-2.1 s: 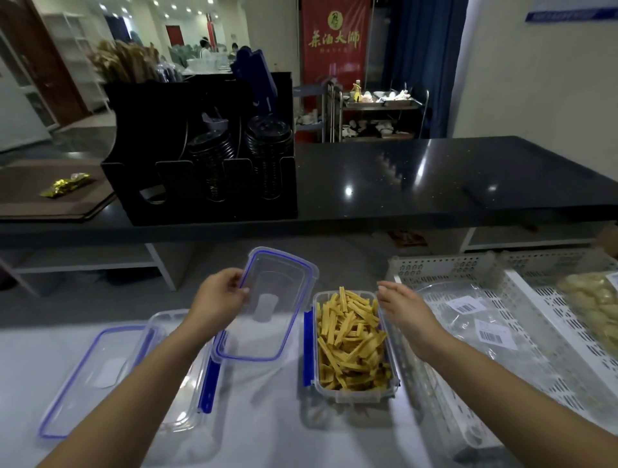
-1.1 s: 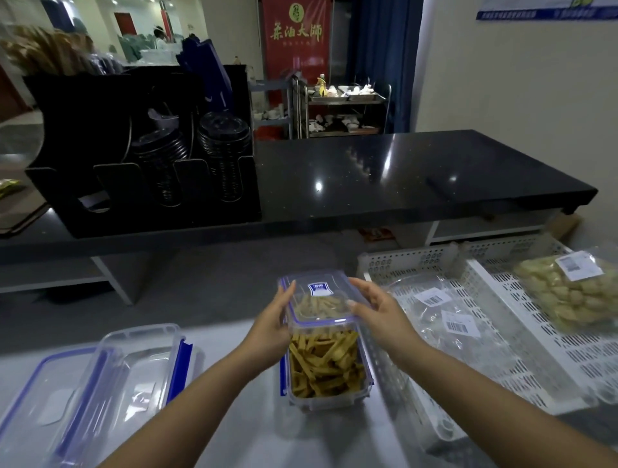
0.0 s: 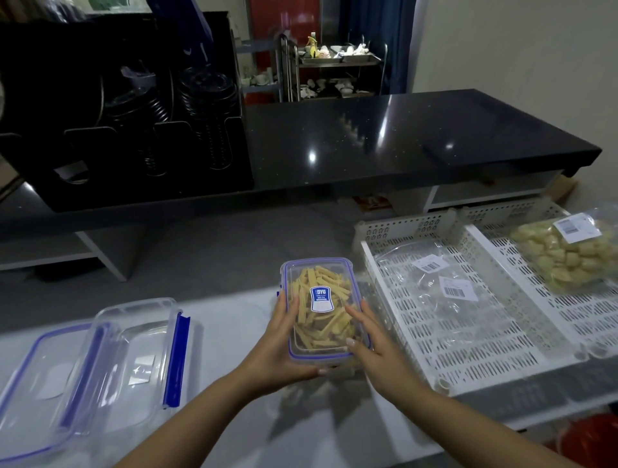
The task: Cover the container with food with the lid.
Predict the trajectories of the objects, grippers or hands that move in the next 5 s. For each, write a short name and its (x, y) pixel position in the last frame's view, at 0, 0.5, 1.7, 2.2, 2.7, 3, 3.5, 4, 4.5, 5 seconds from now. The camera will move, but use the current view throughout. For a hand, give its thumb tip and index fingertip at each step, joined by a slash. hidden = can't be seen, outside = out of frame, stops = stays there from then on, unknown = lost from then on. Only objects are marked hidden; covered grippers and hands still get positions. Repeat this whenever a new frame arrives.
clear lid with blue rim and blue label: (323, 309) (322, 309) (323, 332) (337, 361) (351, 403) (354, 398) (345, 331) (327, 327) (329, 319) (328, 313)
left hand: (334, 368)/(301, 284) (329, 348)/(297, 286) (337, 399)/(312, 307) (355, 436)/(321, 335) outside/(338, 380) outside/(336, 372) (363, 395)/(328, 304) (338, 393)/(310, 309) (339, 380)/(306, 299) (343, 373)/(308, 292)
right hand: (348, 338)/(342, 305) (342, 335)/(346, 296) (335, 399)/(333, 337) (349, 440)/(347, 360) outside/(360, 399) outside/(368, 396) (354, 391)/(364, 319) (342, 387)/(345, 321) (344, 376)/(348, 312) (339, 368)/(345, 302)

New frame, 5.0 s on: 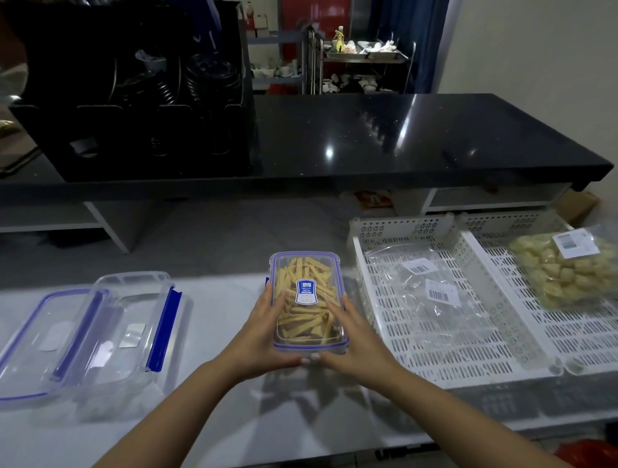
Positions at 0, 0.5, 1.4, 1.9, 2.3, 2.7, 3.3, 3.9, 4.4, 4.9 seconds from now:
clear lid with blue rim and blue label: (307, 300) (305, 299) (303, 302) (296, 295) (298, 295) (298, 296) (296, 295) stops
clear container of yellow sticks: (307, 310) (307, 310) (307, 310) (307, 310) (299, 305) stops
left hand: (313, 358)/(290, 279) (308, 339)/(287, 282) (310, 295)/(293, 265) (322, 300)/(312, 265) (327, 302)/(312, 262) (327, 304)/(312, 264) (326, 303)/(311, 266) (304, 285)/(298, 259) (268, 285)/(257, 296) (270, 288)/(268, 300)
right hand: (311, 353)/(325, 292) (316, 333)/(324, 294) (315, 333)/(327, 296) (311, 327)/(331, 287) (337, 302)/(342, 291) (337, 300)/(327, 303) (341, 311)/(345, 286) (304, 306)/(314, 272) (281, 306)/(293, 277) (260, 297)/(275, 267)

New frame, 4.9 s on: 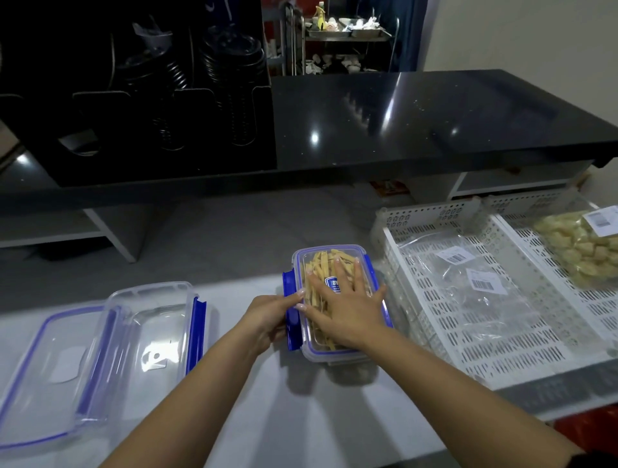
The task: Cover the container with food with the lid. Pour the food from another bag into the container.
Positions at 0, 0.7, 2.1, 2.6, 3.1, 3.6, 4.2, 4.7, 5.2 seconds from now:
clear lid with blue rim and blue label: (337, 298) (338, 297) (265, 274) (245, 267) (235, 275) (207, 294) stops
clear container of yellow sticks: (337, 306) (338, 305) (266, 282) (247, 275) (236, 284) (210, 303) stops
clear container with blue latches: (147, 347) (147, 347) (159, 348) (150, 351) (134, 345) (167, 306) (329, 291) (326, 301) (319, 282)
left hand: (308, 291)/(306, 303) (303, 288)/(306, 288) (169, 330)/(149, 305) (101, 353)/(75, 332) (59, 365)/(57, 359) (103, 311)/(115, 302) (302, 295)/(313, 275) (308, 296)/(302, 268) (472, 229)/(455, 185)
right hand: (300, 302)/(309, 268) (301, 301)/(308, 269) (253, 322)/(267, 263) (229, 315)/(247, 259) (219, 325)/(238, 266) (234, 286)/(225, 263) (347, 273)/(355, 249) (351, 289)/(363, 256) (535, 243)/(547, 211)

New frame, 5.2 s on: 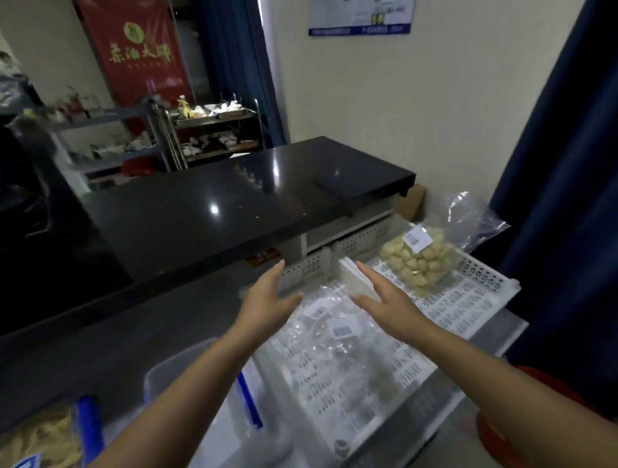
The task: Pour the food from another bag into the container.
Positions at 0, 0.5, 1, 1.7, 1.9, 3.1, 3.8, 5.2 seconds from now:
clear zip bag for pale food chunks: (422, 256) (427, 252) (425, 256) (411, 232) (383, 225) (244, 437) (240, 439) (206, 393)
left hand: (303, 294)/(282, 257) (433, 258)/(403, 228) (432, 254)/(415, 236) (421, 239)/(405, 233) (403, 237)/(373, 225) (244, 462)/(220, 420) (188, 430)/(225, 432) (148, 382)/(170, 399)
right hand: (350, 290)/(355, 258) (463, 260)/(468, 255) (440, 240)/(443, 248) (437, 231)/(439, 211) (421, 221)/(415, 197) (223, 441)/(227, 370) (203, 399)/(224, 385) (195, 371)/(204, 377)

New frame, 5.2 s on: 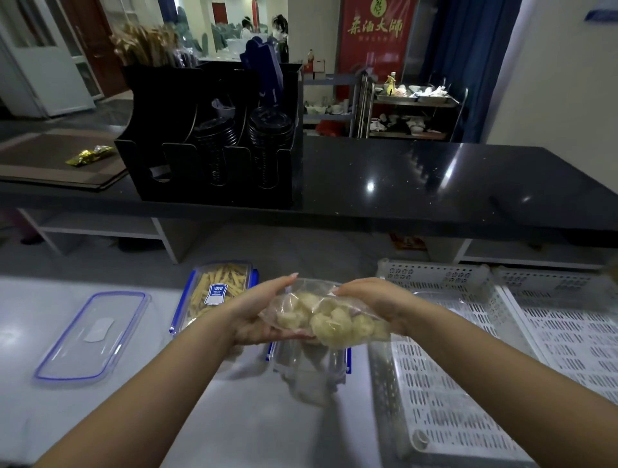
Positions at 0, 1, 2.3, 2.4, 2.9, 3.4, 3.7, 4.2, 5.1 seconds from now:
clear zip bag for pale food chunks: (323, 317) (323, 354) (323, 309) (323, 311) (317, 303) (318, 287) (320, 274) (321, 263) (323, 246)
left hand: (303, 280)/(306, 301) (309, 343)/(314, 341) (310, 289)/(311, 262) (319, 301)/(311, 244) (305, 257)/(309, 258) (308, 241)/(312, 244) (306, 232)/(314, 235) (312, 244)/(312, 232) (314, 294)/(309, 259)
right hand: (331, 293)/(333, 301) (330, 351)/(326, 322) (343, 277)/(341, 254) (345, 276)/(341, 255) (344, 286)/(339, 250) (364, 244)/(349, 227) (365, 214)/(355, 217) (367, 200)/(360, 202) (384, 193)/(372, 192)

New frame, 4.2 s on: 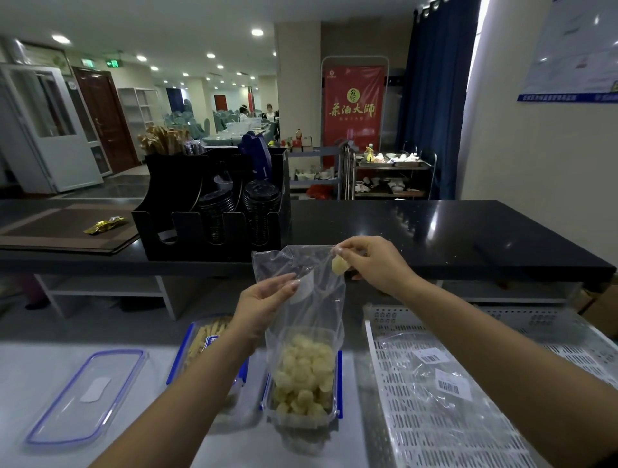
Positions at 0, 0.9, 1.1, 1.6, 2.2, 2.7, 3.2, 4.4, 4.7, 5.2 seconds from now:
clear container with blue latches: (303, 379) (303, 379) (303, 379) (303, 379) (303, 379) (303, 379) (303, 379) (306, 377) (307, 372) (307, 364)
clear zip bag for pale food chunks: (302, 301) (304, 287) (310, 278) (337, 339) (414, 377) (440, 375) (435, 396) (422, 384) stops
left hand: (295, 286)/(296, 277) (300, 333)/(295, 303) (292, 331)/(286, 307) (296, 327)/(307, 339) (382, 367)/(376, 325) (446, 391)/(430, 335) (442, 424)/(414, 353) (280, 367)/(286, 354) (280, 344)/(294, 352) (280, 345)/(292, 333)
right hand: (337, 248)/(332, 250) (350, 242)/(341, 242) (362, 237)/(352, 236) (419, 349)/(402, 349) (457, 379)/(474, 351) (458, 355)/(465, 328) (439, 376)/(444, 348) (331, 359)/(318, 357) (330, 352)/(312, 353) (326, 354)/(314, 344)

